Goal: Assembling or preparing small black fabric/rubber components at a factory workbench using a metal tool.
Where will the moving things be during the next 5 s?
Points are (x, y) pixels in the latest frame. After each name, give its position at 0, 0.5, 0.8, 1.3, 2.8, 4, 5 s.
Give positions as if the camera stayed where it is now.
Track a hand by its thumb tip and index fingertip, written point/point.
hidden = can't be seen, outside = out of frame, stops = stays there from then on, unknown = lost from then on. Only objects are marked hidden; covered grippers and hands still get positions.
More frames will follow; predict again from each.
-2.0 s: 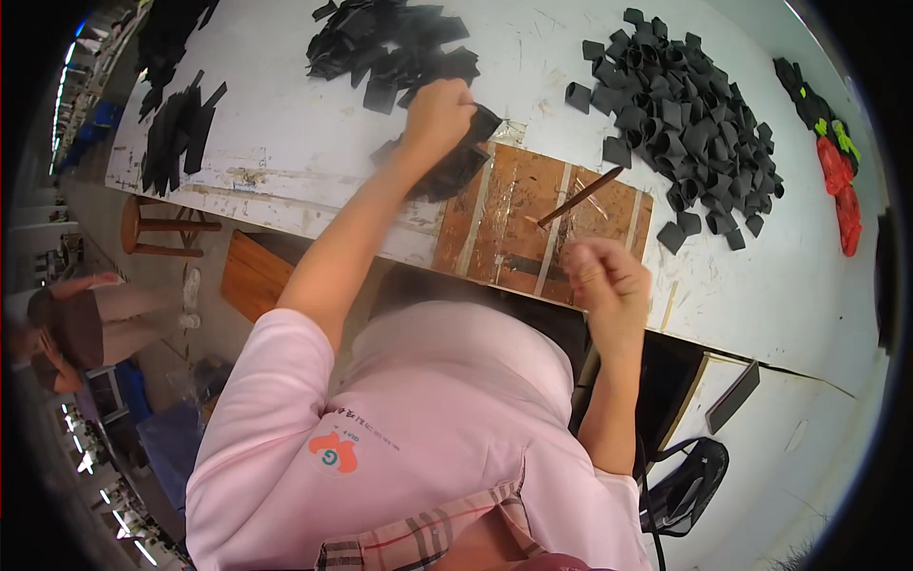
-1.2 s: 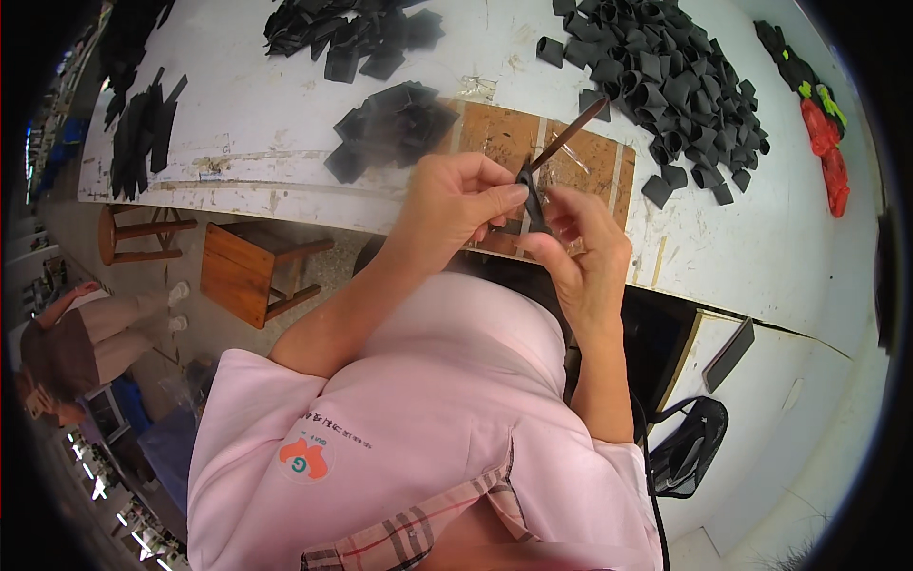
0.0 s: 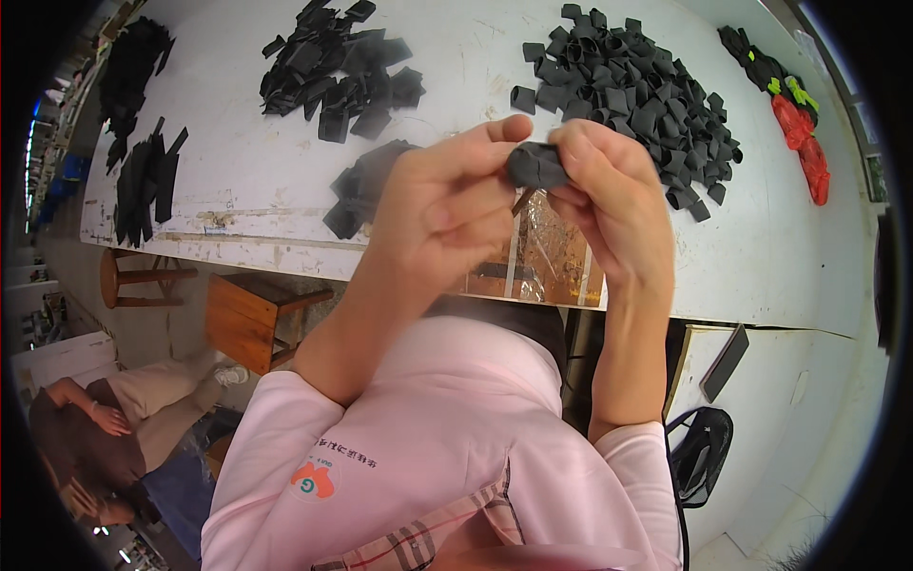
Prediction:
black fabric sleeve piece: (536, 166) (542, 181) (515, 158) (524, 178) hidden hidden hidden
black fabric sleeve piece: hidden hidden hidden hidden (514, 249) (534, 192) (527, 188)
left hand: (496, 162)/(518, 139) (535, 176)/(543, 128) (467, 142)/(482, 131) (487, 168)/(489, 161) (507, 237)/(507, 235) (487, 170)/(523, 142) (498, 179)/(509, 156)
right hand: (563, 146)/(555, 186) (539, 200)/(566, 167) (534, 188)/(552, 174) (542, 189)/(544, 179) (514, 259)/(526, 251) (564, 160)/(553, 191) (543, 158)/(537, 196)

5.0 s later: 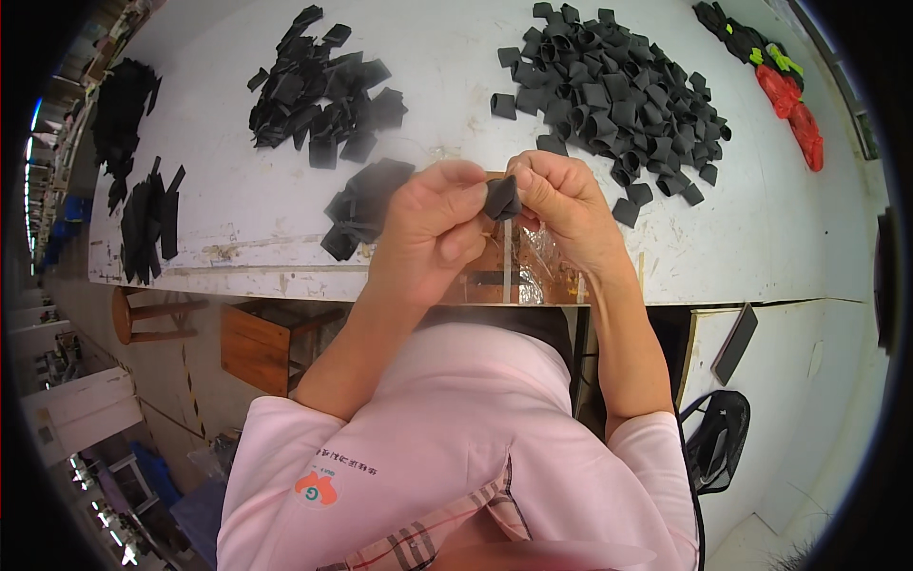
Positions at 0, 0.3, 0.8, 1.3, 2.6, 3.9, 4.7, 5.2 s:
black fabric sleeve piece: hidden hidden hidden hidden (486, 250) (498, 250) (507, 222) (506, 195)
left hand: (472, 195)/(482, 170) (504, 181)/(509, 144) (443, 183)/(454, 173) (472, 178)/(471, 157) (433, 235)/(459, 225) (492, 244)/(493, 243) (476, 205)/(481, 186) (490, 175)/(485, 133)
right hand: (513, 168)/(514, 205) (510, 211)/(536, 178) (507, 205)/(517, 190) (512, 206)/(512, 188) (510, 250)/(503, 244) (505, 252)/(511, 240) (534, 193)/(529, 223) (536, 172)/(544, 160)

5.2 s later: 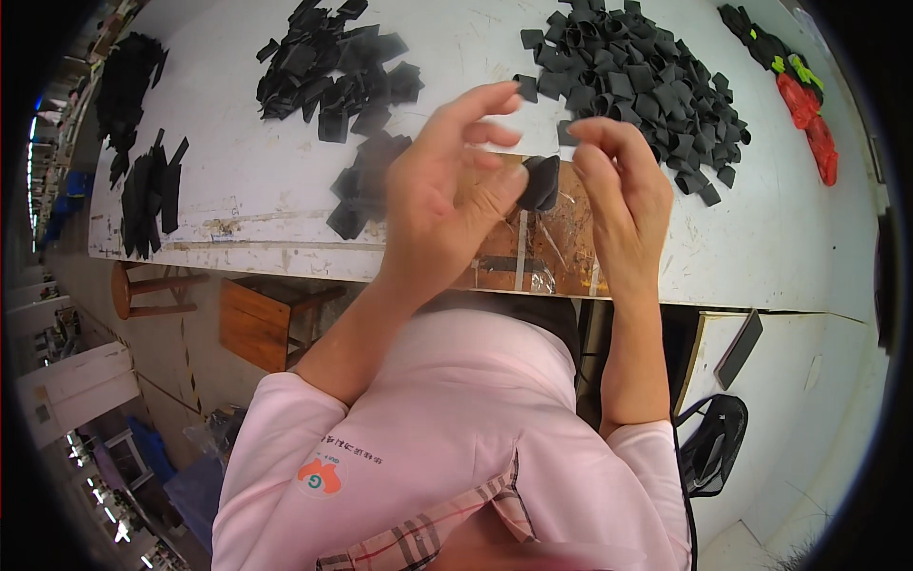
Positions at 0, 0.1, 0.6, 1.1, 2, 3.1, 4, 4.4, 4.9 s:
black fabric sleeve piece: (538, 181) (540, 178) (517, 164) (554, 172) (537, 171) hidden hidden hidden hidden
black fabric sleeve piece: (371, 120) (371, 120) (371, 120) (371, 120) (371, 120) (513, 230) (512, 215) (515, 217) (519, 226)
left hand: (522, 158)/(519, 112) (537, 169)/(542, 123) (462, 149)/(479, 142) (541, 174)/(544, 159) (491, 187)/(491, 180) (477, 240)/(478, 221) (517, 242)/(516, 240) (501, 210)/(498, 198) (512, 230)/(508, 224)
right hand: (569, 160)/(576, 148) (543, 199)/(574, 157) (546, 192)/(562, 172) (554, 198)/(563, 174) (558, 189)/(571, 183) (543, 220)/(529, 215) (526, 238)/(537, 223) (532, 223)/(536, 213) (529, 230)/(533, 218)

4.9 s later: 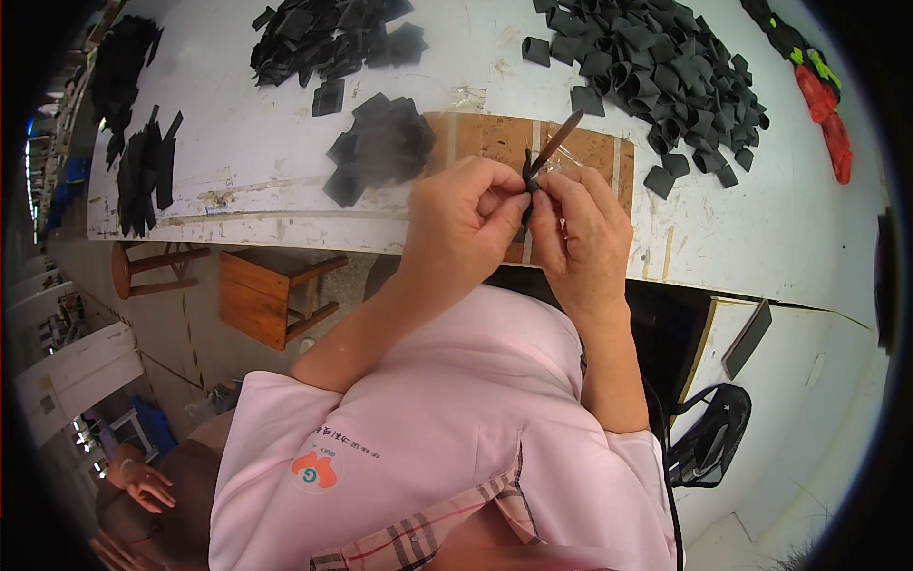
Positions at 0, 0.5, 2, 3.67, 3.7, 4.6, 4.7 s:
black fabric sleeve piece: (529, 193) (536, 172) (543, 134) (566, 132) (638, 92) hidden hidden
left hand: (522, 197)/(517, 191) (519, 198)/(520, 186) (505, 129)/(525, 106) (473, 120)/(475, 105) (432, 104)/(431, 92) (508, 186)/(520, 183) (523, 200)/(533, 196)
right hand: (539, 198)/(545, 184) (546, 196)/(551, 189) (568, 97)/(555, 133) (619, 126)/(605, 117) (662, 108)/(634, 100) (564, 185)/(544, 192) (573, 190)/(548, 194)

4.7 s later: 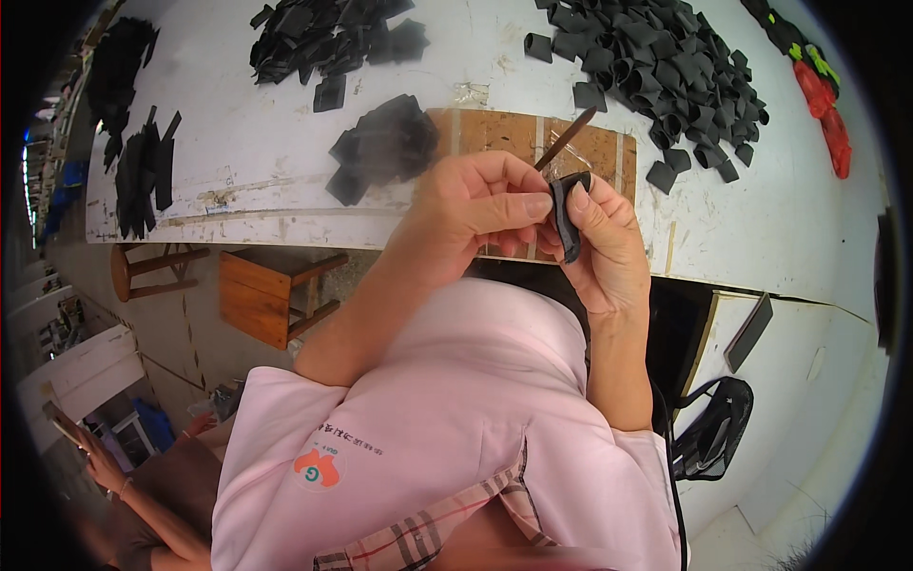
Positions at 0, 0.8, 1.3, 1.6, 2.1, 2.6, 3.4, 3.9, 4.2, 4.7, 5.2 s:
black fabric sleeve piece: (568, 214) (537, 174) (597, 208) (585, 176) (552, 137) (559, 146) (553, 133) (541, 136) (556, 132) (573, 125) hidden
black fabric sleeve piece: (328, 94) (328, 94) (328, 94) (328, 94) (328, 94) (328, 94) (328, 94) (328, 94) (328, 94) (328, 94) (348, 97)
left hand: (533, 196)/(542, 191) (522, 173)/(520, 169) (495, 156)/(505, 150) (534, 172)/(543, 153) (502, 113)/(527, 101) (533, 117)/(527, 60) (522, 105)/(521, 83) (536, 140)/(544, 122) (553, 134)/(560, 124) (528, 125)/(522, 92) (331, 98)/(326, 99)
right hand: (583, 186)/(557, 189) (548, 188)/(553, 172) (627, 185)/(606, 205) (639, 146)/(596, 166) (591, 109)/(567, 136) (587, 123)/(587, 129) (582, 146)/(583, 130) (563, 151)/(564, 131) (577, 149)/(578, 127) (600, 142)/(598, 131) (531, 210)/(522, 213)

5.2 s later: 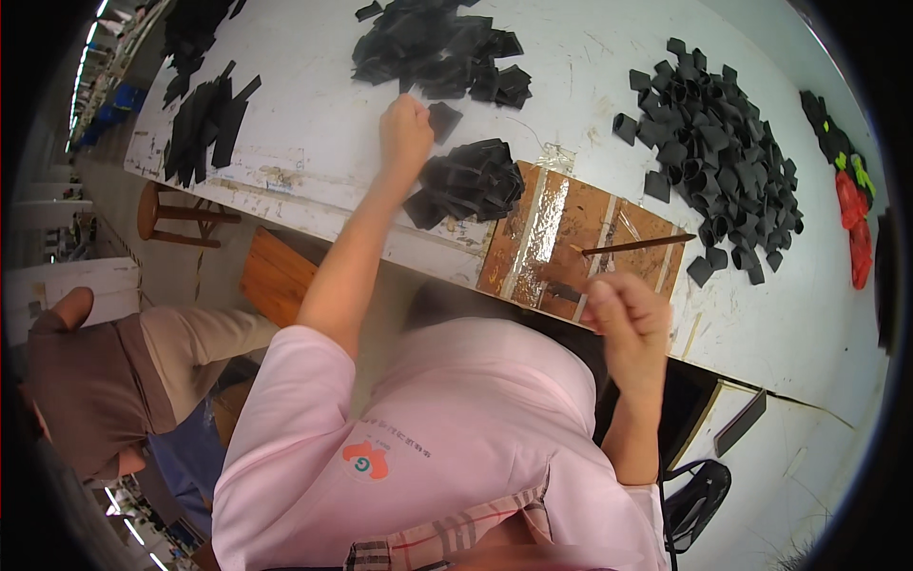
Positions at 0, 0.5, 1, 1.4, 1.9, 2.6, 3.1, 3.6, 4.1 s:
black fabric sleeve piece: (442, 121) (587, 258) (597, 331) (616, 276) (618, 274) (641, 246) (665, 249) (653, 223) (642, 232)
left hand: (425, 115)/(420, 115) (550, 242)/(565, 246) (614, 296)/(608, 300) (600, 291)/(600, 289) (612, 267)/(617, 244) (622, 220)/(639, 211) (656, 238)/(676, 223) (641, 208)/(651, 197) (626, 211)/(637, 206)
right hand: (601, 284)/(591, 283) (611, 267)/(605, 260) (620, 323)/(633, 265) (631, 284)/(651, 268) (632, 275)/(635, 268) (678, 223)/(651, 244) (646, 257)/(675, 234) (656, 249)/(669, 233) (645, 258)/(657, 245)

